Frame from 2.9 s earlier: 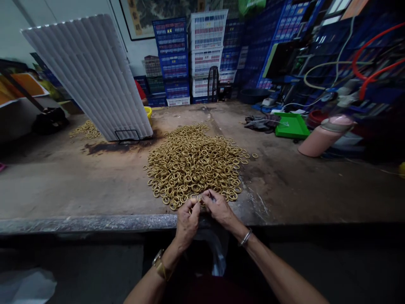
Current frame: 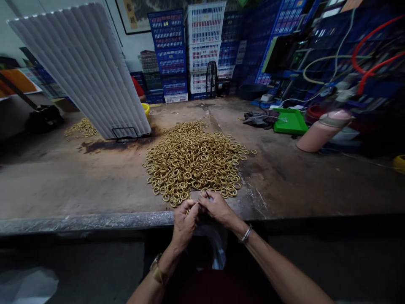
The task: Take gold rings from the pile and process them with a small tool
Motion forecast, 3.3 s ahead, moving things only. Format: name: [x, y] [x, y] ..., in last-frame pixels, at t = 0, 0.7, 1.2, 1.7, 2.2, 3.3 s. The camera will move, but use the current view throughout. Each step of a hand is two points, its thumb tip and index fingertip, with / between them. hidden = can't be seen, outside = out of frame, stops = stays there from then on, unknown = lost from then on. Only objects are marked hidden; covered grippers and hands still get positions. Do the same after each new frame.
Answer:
small dark hand tool: [208, 196] [203, 211] [210, 195] [205, 192] [202, 189] [218, 191]
left hand: [199, 204]/[201, 208] [198, 207]/[200, 214] [207, 243]/[207, 246] [211, 239]/[213, 240] [210, 229]/[211, 235] [200, 193]/[203, 199]
right hand: [199, 198]/[202, 204] [206, 215]/[201, 215] [208, 197]/[209, 194] [208, 197]/[207, 193] [201, 191]/[205, 191] [205, 191]/[205, 196]

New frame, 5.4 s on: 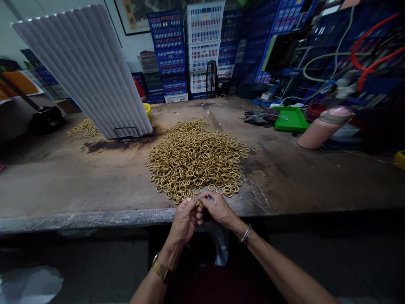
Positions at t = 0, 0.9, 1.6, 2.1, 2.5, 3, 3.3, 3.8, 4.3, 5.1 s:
small dark hand tool: [210, 198] [209, 198] [204, 204] [205, 207] [202, 212] [203, 198] [209, 198] [197, 189] [199, 189] [208, 195]
bunch of gold rings: [198, 204] [197, 203] [196, 209] [193, 209] [194, 211] [187, 229] [186, 225] [186, 222] [186, 204] [197, 206]
left hand: [196, 198]/[195, 204] [197, 202]/[197, 206] [197, 205]/[196, 209] [195, 207]/[195, 208] [197, 207]/[194, 209] [191, 224]/[192, 220] [185, 213]/[187, 218] [186, 208]/[189, 209] [190, 196]/[191, 197] [196, 203]/[199, 208]
right hand: [200, 197]/[201, 203] [200, 197]/[198, 196] [197, 204]/[201, 209] [202, 210]/[203, 214] [206, 214]/[201, 215] [202, 199]/[202, 195] [207, 200]/[209, 195] [197, 192]/[197, 188] [201, 193]/[199, 191] [199, 194]/[200, 201]

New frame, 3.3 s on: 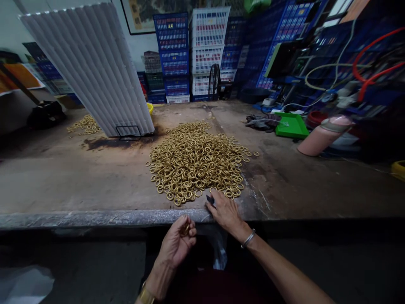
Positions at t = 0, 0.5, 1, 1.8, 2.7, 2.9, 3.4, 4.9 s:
small dark hand tool: [210, 200] [199, 191] [201, 191] [210, 198] [205, 193] [200, 189] [209, 193] [202, 212]
bunch of gold rings: [188, 227] [188, 224] [188, 206] [200, 208] [193, 221] [189, 225] [192, 221] [198, 209]
left hand: [187, 215]/[188, 220] [188, 210]/[191, 211] [192, 197]/[193, 199] [198, 205]/[201, 210] [194, 209]/[196, 215] [191, 208]/[192, 214] [194, 205]/[193, 204] [198, 208]/[200, 212]
right hand: [208, 202]/[210, 198] [198, 194]/[198, 190] [202, 195]/[200, 193] [202, 196]/[202, 203] [204, 196]/[202, 194] [198, 192]/[200, 188] [201, 193]/[203, 194] [205, 214]/[200, 213]

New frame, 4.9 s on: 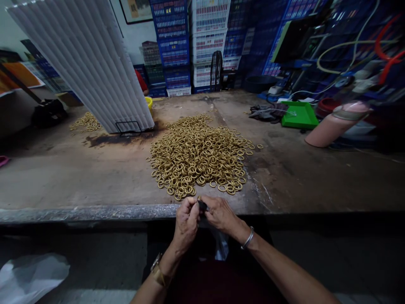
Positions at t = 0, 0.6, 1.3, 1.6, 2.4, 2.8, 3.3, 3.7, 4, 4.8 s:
small dark hand tool: [202, 206] [201, 174] [210, 177] [221, 184] [219, 188] [215, 190] [219, 192] [208, 198] [214, 188] [213, 195]
bunch of gold rings: [198, 203] [187, 218] [193, 208] [206, 194] [201, 196] [204, 195] [204, 195] [203, 199] [203, 196] [200, 199]
left hand: [198, 203]/[200, 207] [188, 202]/[191, 207] [195, 195]/[197, 198] [206, 196]/[208, 189] [203, 192]/[204, 194] [205, 193]/[206, 196] [202, 194]/[202, 199] [204, 195]/[203, 200] [202, 197]/[201, 200] [198, 195]/[197, 196]
right hand: [205, 209]/[201, 208] [202, 178]/[199, 170] [204, 175]/[205, 180] [211, 187]/[210, 184] [214, 186]/[214, 192] [205, 188]/[206, 194] [211, 189]/[209, 193] [210, 201]/[206, 201] [210, 190]/[209, 194] [202, 193]/[204, 198]

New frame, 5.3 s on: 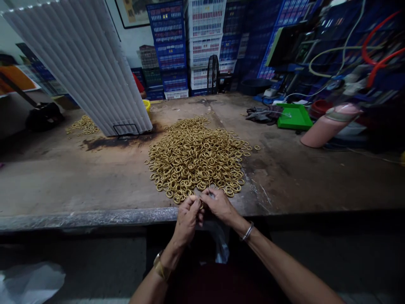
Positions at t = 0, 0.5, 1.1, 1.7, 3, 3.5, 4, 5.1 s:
small dark hand tool: [211, 196] [208, 200] [215, 189] [210, 190] [213, 198] [205, 197] [204, 184] [216, 189]
bunch of gold rings: [200, 203] [200, 204] [209, 237] hidden hidden hidden hidden hidden
bunch of gold rings: hidden hidden hidden hidden [201, 202] [200, 209] [193, 208] [204, 194]
left hand: [200, 199]/[202, 202] [198, 199]/[199, 203] [211, 229]/[211, 236] [214, 238]/[218, 239] [197, 202]/[199, 207] [198, 206]/[200, 213] [190, 203]/[193, 204] [202, 192]/[203, 189]
right hand: [199, 193]/[203, 201] [204, 201]/[202, 205] [213, 191]/[211, 191] [210, 193]/[211, 189] [204, 197]/[204, 203] [208, 203]/[202, 200] [206, 187]/[205, 184] [207, 190]/[205, 191]

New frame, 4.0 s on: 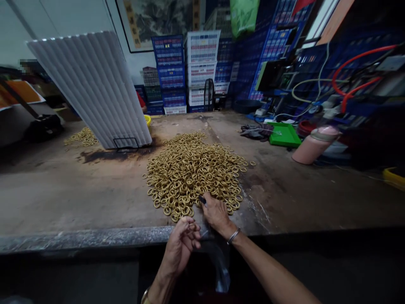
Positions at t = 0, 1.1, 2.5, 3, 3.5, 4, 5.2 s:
small dark hand tool: [202, 200] [215, 206] [206, 212] [209, 206] [201, 191] [201, 204] [200, 216]
bunch of gold rings: [192, 227] [203, 211] [199, 213] [202, 219] [188, 232] [194, 209] [195, 215]
left hand: [189, 222]/[192, 222] [201, 209]/[202, 206] [198, 211]/[197, 219] [200, 218]/[201, 226] [189, 217]/[193, 213] [193, 205]/[192, 204] [194, 209]/[194, 217]
right hand: [205, 204]/[203, 200] [206, 208]/[204, 209] [202, 212]/[202, 217] [209, 207]/[207, 208] [203, 193]/[202, 192] [200, 205]/[195, 205] [201, 218]/[198, 221]

